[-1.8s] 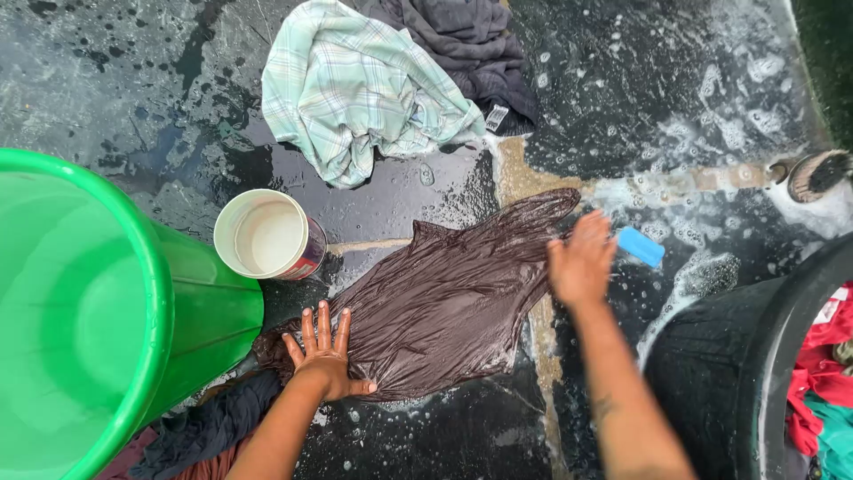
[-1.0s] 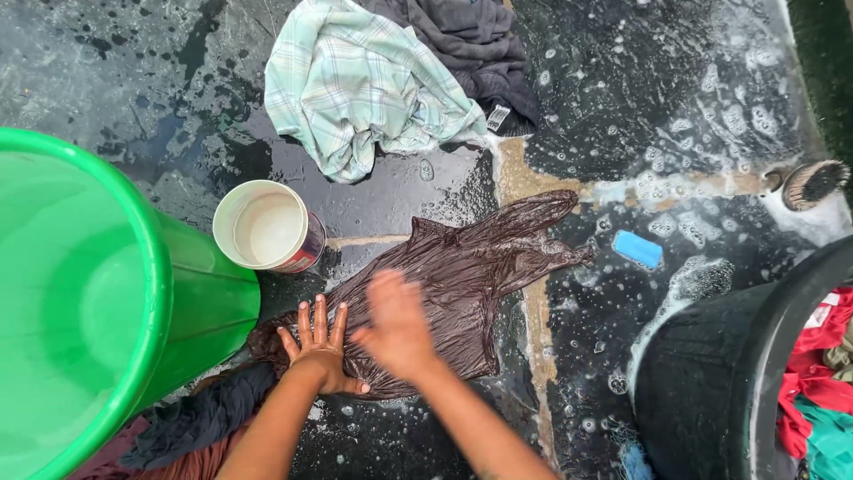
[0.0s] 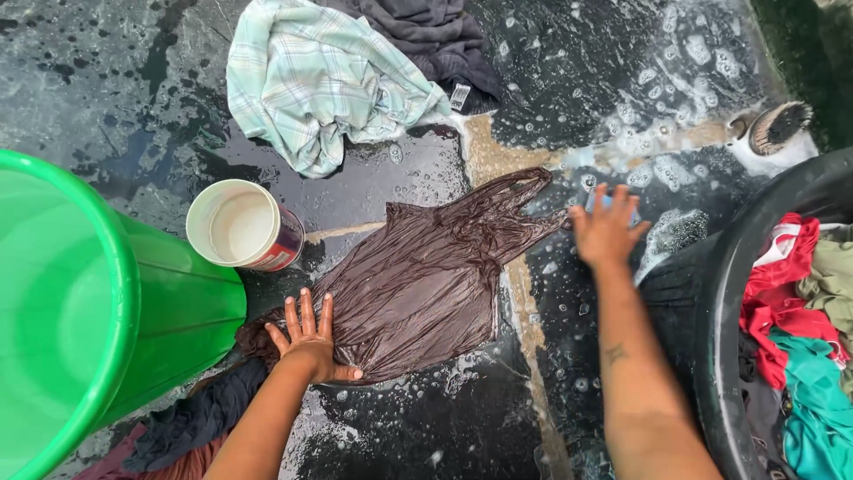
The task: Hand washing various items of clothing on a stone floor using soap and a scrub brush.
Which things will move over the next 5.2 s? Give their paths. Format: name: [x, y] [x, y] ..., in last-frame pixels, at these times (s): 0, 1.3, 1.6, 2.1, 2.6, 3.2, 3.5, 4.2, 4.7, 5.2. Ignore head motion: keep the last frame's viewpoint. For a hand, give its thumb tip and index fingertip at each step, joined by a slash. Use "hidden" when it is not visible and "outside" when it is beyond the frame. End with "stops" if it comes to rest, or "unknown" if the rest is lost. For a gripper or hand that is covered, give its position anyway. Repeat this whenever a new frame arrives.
brown sleeveless top: [413, 287] [425, 279] [520, 203] [518, 202] [513, 204] [497, 205] [471, 215] [472, 217] [472, 220] [463, 213]
blue soap bar: [610, 207] [566, 362] stops
blue mesh scrubber: [611, 404] [611, 404] [611, 404] [611, 404] [626, 420] [465, 226] [513, 201] [585, 201] [589, 177] [543, 127]
left hand: [362, 381]/[325, 295] [390, 227]/[384, 234] [422, 216]/[418, 181] [397, 186]/[383, 151] [381, 299]/[379, 292] [371, 301]/[360, 300] [338, 298]/[328, 304] stops
right hand: [574, 206]/[603, 184] [576, 223]/[577, 213] [609, 235]/[642, 220] [490, 318]/[506, 292] [620, 448]/[657, 434] [469, 257]/[492, 252] [540, 234]/[527, 251] [597, 223]/[582, 244] [619, 195]/[599, 214] [564, 171]/[560, 172]

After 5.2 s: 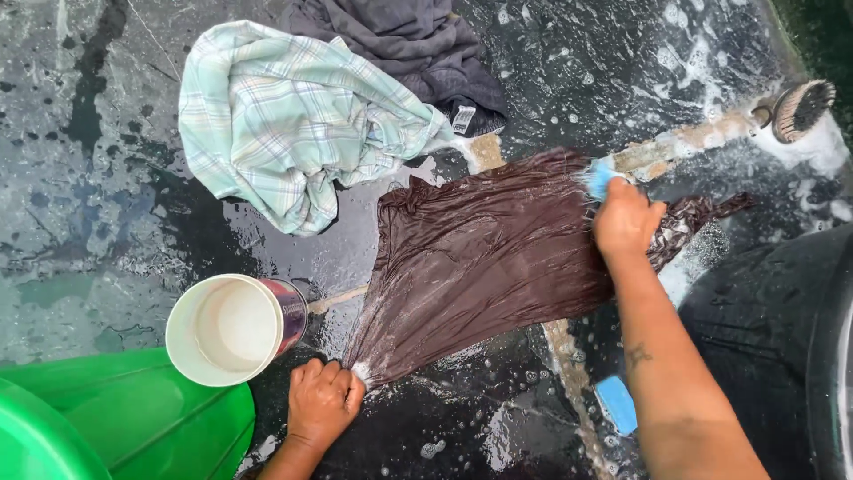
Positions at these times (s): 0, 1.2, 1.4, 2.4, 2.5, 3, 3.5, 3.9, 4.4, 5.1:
brown sleeveless top: [486, 256] [544, 240] [566, 229] [693, 106] [689, 114] [509, 226] [476, 299] [492, 273] stops
blue mesh scrubber: [600, 177] [650, 246] [649, 243] outside outside [593, 271] [577, 223] [407, 333] [332, 383] [403, 244]
left hand: [355, 377]/[345, 389] [465, 317]/[448, 236] [487, 259]/[469, 176] [481, 128]/[432, 85] [477, 214]/[452, 198] [432, 379]/[423, 348] [385, 456]/[369, 458] [384, 449]/[369, 449] [376, 451]/[361, 450] [378, 451]/[361, 452]
right hand: [596, 196]/[590, 196] [638, 267]/[645, 261] [634, 262]/[644, 257] outside outside [578, 266]/[593, 255] [588, 231]/[589, 211] [431, 351]/[416, 344] [362, 404]/[355, 403] [428, 273]/[418, 270]

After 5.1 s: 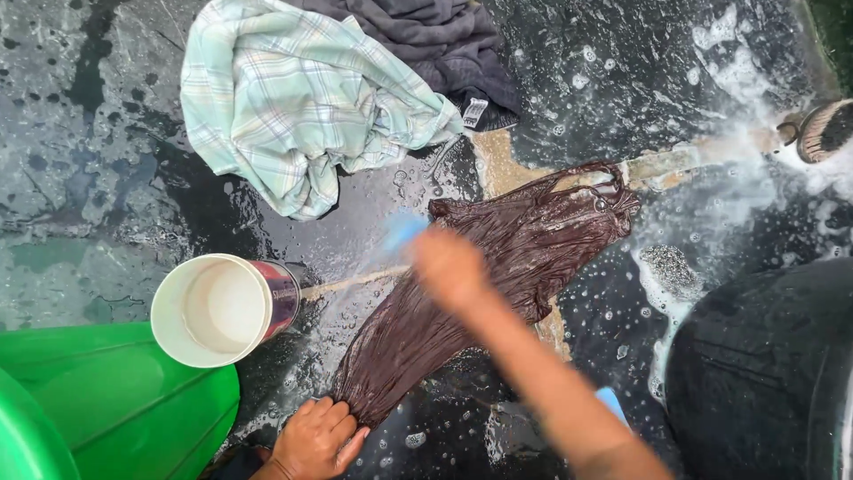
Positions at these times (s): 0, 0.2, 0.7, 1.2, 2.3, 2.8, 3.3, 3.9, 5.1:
brown sleeveless top: [490, 267] [474, 279] [473, 278] [503, 274] [493, 290] [486, 285] [463, 307] outside outside
blue mesh scrubber: [404, 231] [614, 161] [580, 232] [456, 287] [359, 373] [456, 307] [620, 323] outside outside
left hand: [364, 435]/[346, 434] [359, 438]/[343, 436] [377, 444]/[354, 404] [357, 418]/[344, 421] [354, 428]/[341, 431] [357, 418]/[346, 420] [390, 373]/[349, 322] outside outside
right hand: [428, 262]/[418, 258] [603, 169]/[605, 172] [588, 258]/[587, 252] [484, 312]/[479, 300] [376, 403]/[371, 398] [442, 344]/[441, 344] [612, 342]/[622, 326] outside/[589, 461] outside

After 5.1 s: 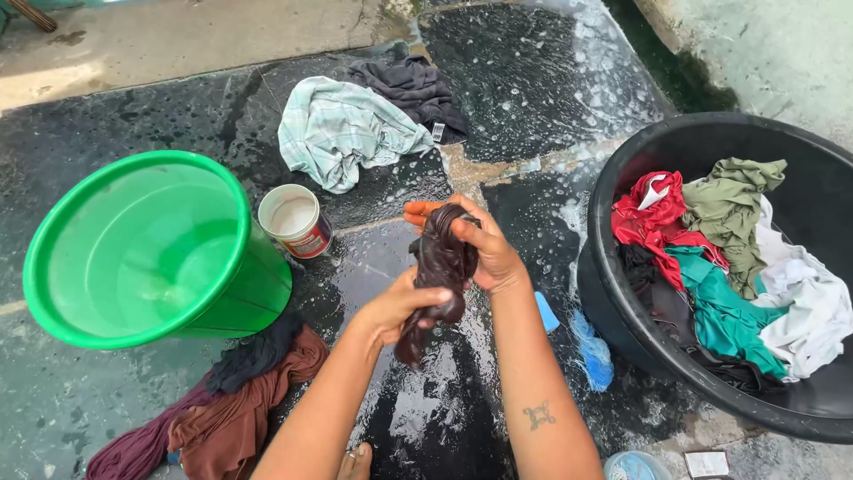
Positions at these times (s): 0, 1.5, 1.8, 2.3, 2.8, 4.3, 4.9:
brown sleeveless top: [440, 267] [280, 388] [280, 385] stops
black underwear: [638, 269] [634, 282] [668, 211] [503, 171] [426, 278] [446, 267] [468, 186]
left hand: [436, 287]/[455, 271] [315, 355]/[319, 307] [475, 294]/[474, 249] [429, 221]/[408, 214] [385, 293]/[374, 281] [396, 320]/[388, 309] [464, 286]/[465, 287]
right hand: [461, 223]/[436, 206] [635, 314]/[630, 279] [712, 173]/[696, 167] [582, 121]/[586, 114] [487, 277]/[488, 254] [504, 214]/[517, 207] [467, 104]/[454, 80]

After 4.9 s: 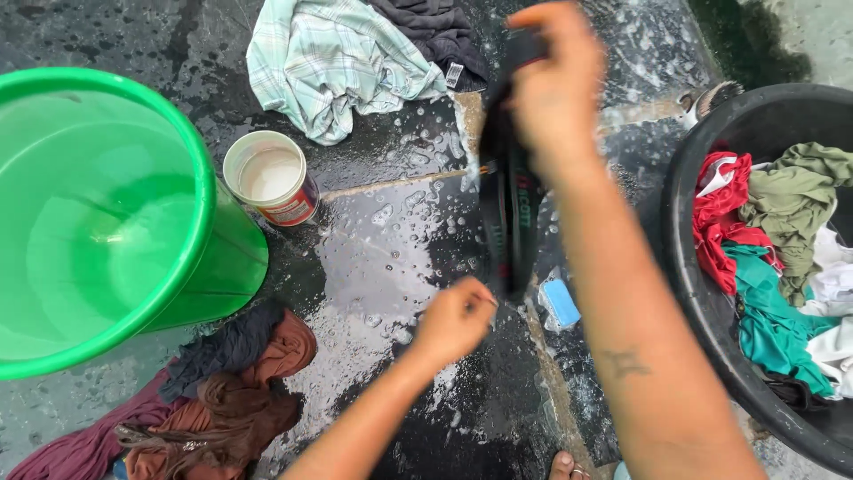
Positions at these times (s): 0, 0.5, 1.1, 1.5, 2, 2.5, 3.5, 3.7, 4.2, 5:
blue soap bar: [560, 303] [560, 303] [560, 303] [560, 303] [560, 303] [535, 274] [420, 235] [420, 235] [410, 241] [392, 253]
black underwear: [509, 180] [465, 171] [452, 227] stops
white plastic tub with red label: [271, 177] [271, 177] [271, 177] [370, 267] [322, 223] [286, 197] stops
left hand: [489, 304]/[489, 302] [411, 255]/[408, 223] [345, 216]/[310, 167] [370, 252]/[372, 236] [334, 257]/[337, 246] [409, 323]/[408, 300] [403, 317]/[393, 296] stops
right hand: [528, 65]/[517, 25] [519, 239]/[520, 217] [549, 254]/[539, 232] [483, 256]/[479, 240] [529, 280]/[544, 259] [547, 251]/[538, 252] [414, 201]/[425, 187] [403, 224]/[417, 180] [410, 192]/[417, 159] [388, 263]/[378, 233]

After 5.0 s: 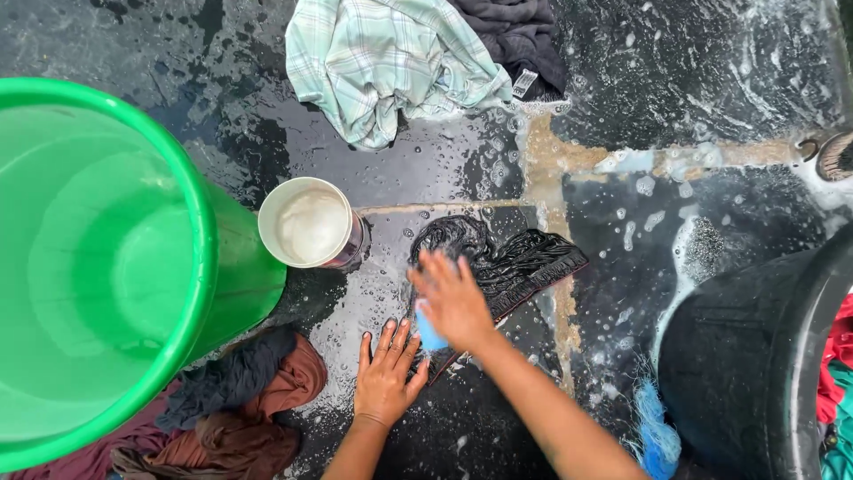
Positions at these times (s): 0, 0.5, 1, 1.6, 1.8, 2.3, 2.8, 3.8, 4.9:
left hand: [425, 365]/[415, 339] [423, 366]/[416, 340] [424, 369]/[414, 341] [424, 369]/[411, 341] [424, 364]/[412, 337] [425, 363]/[414, 338] [423, 362]/[411, 341] [418, 364]/[402, 347] [494, 207]/[491, 168]
right hand: [417, 303]/[411, 266] [441, 302]/[446, 267] [422, 307]/[442, 264] [462, 296]/[474, 254] [581, 252]/[619, 237] [462, 217]/[478, 180] [576, 247]/[614, 224] [498, 282]/[531, 238] [590, 282]/[615, 276]

